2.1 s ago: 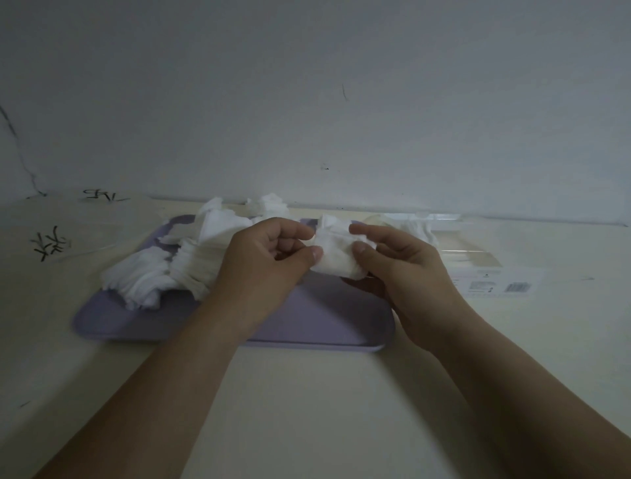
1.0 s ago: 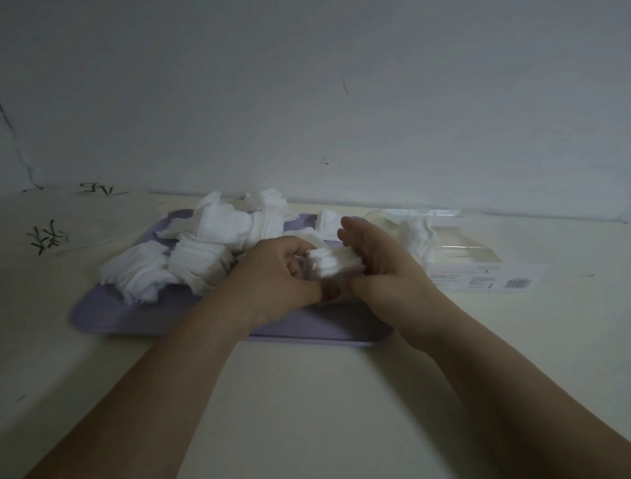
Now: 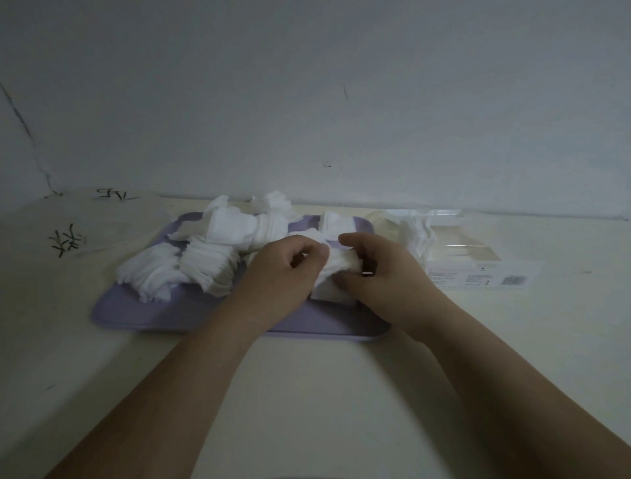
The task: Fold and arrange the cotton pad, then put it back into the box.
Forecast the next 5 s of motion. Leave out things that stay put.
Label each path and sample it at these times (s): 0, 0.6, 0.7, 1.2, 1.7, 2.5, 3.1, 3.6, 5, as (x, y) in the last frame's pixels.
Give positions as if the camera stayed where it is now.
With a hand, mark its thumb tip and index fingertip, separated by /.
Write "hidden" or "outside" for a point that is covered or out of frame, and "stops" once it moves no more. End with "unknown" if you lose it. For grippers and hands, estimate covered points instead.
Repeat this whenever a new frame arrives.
stack of white cotton pads: (336, 272) (420, 203) (465, 188) (444, 229) (428, 236) (450, 239) stops
stack of white cotton pads: (311, 236) (311, 236) (311, 236) (311, 236) (311, 236) (311, 236) (311, 236) (316, 264) (323, 261)
stack of white cotton pads: (258, 263) (258, 263) (258, 263) (258, 263) (258, 263) (281, 271) (300, 278) (298, 286) hidden
left hand: (329, 247)/(329, 261) (397, 208)/(398, 199) (404, 202)/(405, 192) (431, 239)/(421, 228) (432, 237)/(424, 229) (317, 248)/(313, 247) (285, 269)/(294, 253) (297, 279)/(287, 280) (324, 263)/(312, 254)
right hand: (342, 273)/(341, 237) (430, 199)/(425, 192) (472, 183)/(469, 179) (452, 226)/(466, 237) (449, 248)/(436, 238) (396, 246)/(365, 229) (324, 261)/(314, 239) (320, 255)/(337, 268) (339, 252)/(331, 251)

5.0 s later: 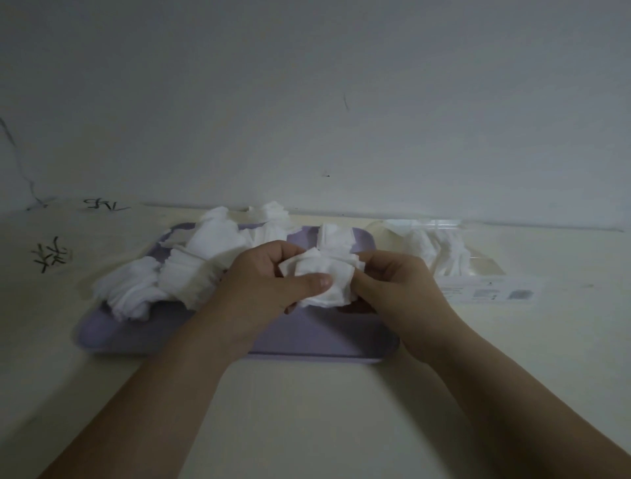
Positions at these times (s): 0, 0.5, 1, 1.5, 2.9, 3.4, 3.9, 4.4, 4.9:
stack of white cotton pads: (325, 278) (331, 277) (354, 259) (333, 275) (335, 273) (338, 275) (335, 277) (337, 274) (340, 265)
left hand: (327, 281)/(314, 271) (304, 274)/(323, 267) (263, 230)/(281, 214) (325, 271)/(316, 260) (316, 265)/(322, 264) (324, 266)/(329, 263) (325, 268)/(329, 267) (327, 265)/(325, 264) (312, 251)/(327, 261)
right hand: (343, 269)/(334, 268) (354, 258)/(346, 255) (366, 252)/(362, 248) (351, 262)/(332, 260) (355, 264)/(326, 258) (349, 271)/(328, 268) (346, 272)/(326, 274) (349, 275)/(335, 263) (354, 257)/(354, 247)

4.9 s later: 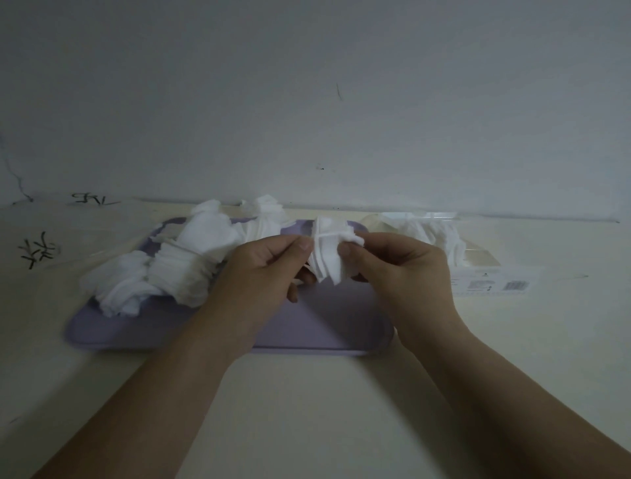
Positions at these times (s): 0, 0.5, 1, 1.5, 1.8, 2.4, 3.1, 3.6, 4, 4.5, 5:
stack of white cotton pads: (333, 257) (331, 252) (340, 260) (337, 257) (336, 254) (339, 265) (331, 268) (335, 282) (328, 279) (329, 287) (323, 289)
left hand: (304, 243)/(320, 252) (284, 225)/(298, 243) (309, 260)/(322, 249) (317, 257)/(319, 253) (321, 250)/(317, 249) (322, 260)/(316, 253) (306, 262)/(312, 240) (323, 276)/(321, 267) (317, 276)/(313, 253) (316, 287)/(317, 278) (312, 261)/(310, 284)
right hand: (347, 249)/(347, 238) (350, 250)/(351, 256) (357, 253)/(351, 238) (345, 249)/(356, 250) (341, 256)/(350, 247) (348, 245)/(332, 257) (354, 245)/(351, 250) (345, 267)/(343, 263) (334, 279)/(329, 262) (347, 293)/(339, 232) (341, 289)/(334, 232)

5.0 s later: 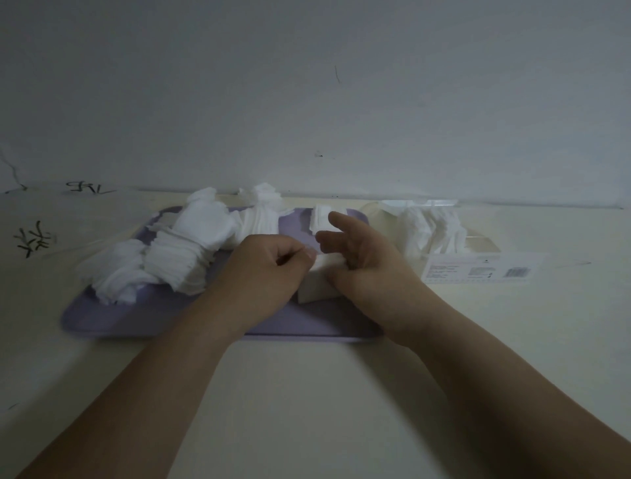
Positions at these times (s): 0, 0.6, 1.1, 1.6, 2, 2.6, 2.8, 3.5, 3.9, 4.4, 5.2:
stack of white cotton pads: (321, 277) (325, 272) (343, 261) (321, 264) (316, 259) (322, 244) (322, 255) (318, 255) (322, 251) (322, 245) (324, 253)
stack of white cotton pads: hidden (294, 263) (293, 270) (309, 263) (304, 255) hidden hidden hidden hidden hidden hidden
left hand: (310, 248)/(308, 271) (286, 257)/(281, 271) (295, 263)/(289, 263) (311, 263)/(308, 250) (307, 260)/(298, 247) (288, 228)/(293, 224) (304, 245)/(307, 241) (299, 238)/(307, 231) (297, 237)/(303, 233) (281, 220)/(288, 221) (304, 240)/(305, 242)
right hand: (339, 277)/(332, 220) (333, 253)/(325, 245) (349, 261)/(347, 232) (332, 260)/(330, 241) (334, 267)/(324, 239) (354, 244)/(343, 231) (346, 243)/(335, 233) (329, 265)/(326, 232) (327, 275)/(325, 228) (328, 276)/(326, 231) (328, 256)/(326, 235)

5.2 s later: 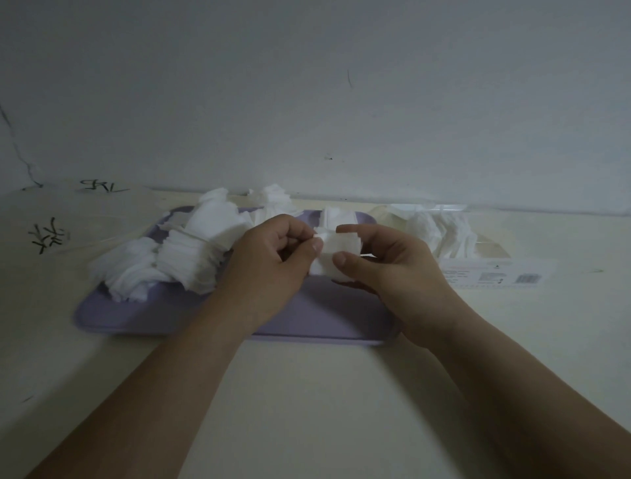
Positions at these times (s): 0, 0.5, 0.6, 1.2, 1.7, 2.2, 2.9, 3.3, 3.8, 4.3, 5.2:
stack of white cotton pads: (335, 255) (339, 255) (342, 253) (337, 257) (327, 272) (378, 232) (384, 232) (368, 240) (343, 250) (341, 247) (339, 247)
left hand: (315, 242)/(316, 244) (311, 249)/(322, 235) (309, 251)/(320, 233) (327, 255)/(328, 240) (325, 266)/(335, 258) (317, 253)/(337, 240) (312, 272)/(317, 259) (346, 287)/(326, 290) (334, 261)/(329, 230) (328, 252)/(328, 221) (328, 242)/(328, 235)
right hand: (339, 258)/(337, 238) (347, 251)/(344, 250) (348, 250)/(348, 248) (345, 253)/(355, 222) (354, 282)/(329, 244) (382, 234)/(386, 222) (391, 232)/(387, 219) (378, 240)/(376, 221) (356, 247)/(354, 243) (350, 245)/(346, 244) (351, 269)/(345, 223)

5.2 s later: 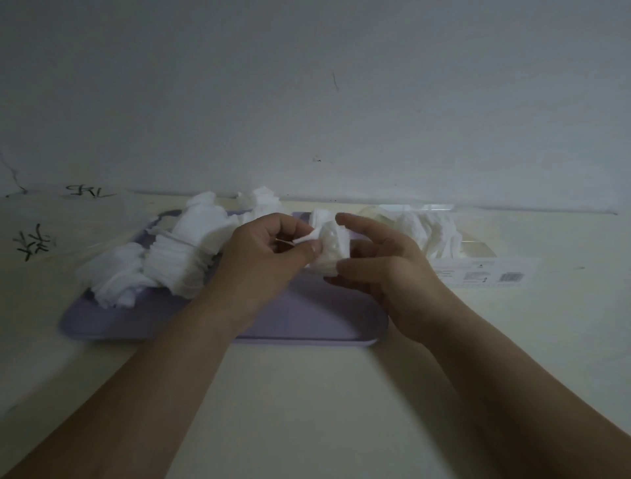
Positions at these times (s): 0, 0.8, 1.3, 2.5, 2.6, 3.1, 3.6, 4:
stack of white cotton pads: (324, 249) (326, 244) (334, 249) (510, 206) (490, 208) (475, 233) (465, 233) (465, 233)
small square stack of white cotton pads: (326, 222) (326, 222) (326, 222) (326, 222) (326, 222) (326, 222) (342, 221) (347, 238)
left hand: (315, 244)/(314, 238) (312, 236)/(308, 230) (324, 258)/(309, 239) (447, 236)/(439, 219) (455, 240)/(443, 227) (438, 240)/(432, 236) (335, 232)/(336, 220) (340, 232)/(339, 240)
right hand: (337, 270)/(331, 225) (334, 276)/(337, 229) (322, 265)/(330, 238) (494, 203)/(504, 213) (485, 213)/(492, 210) (472, 240)/(466, 214) (499, 230)/(472, 192) (490, 231)/(461, 195)

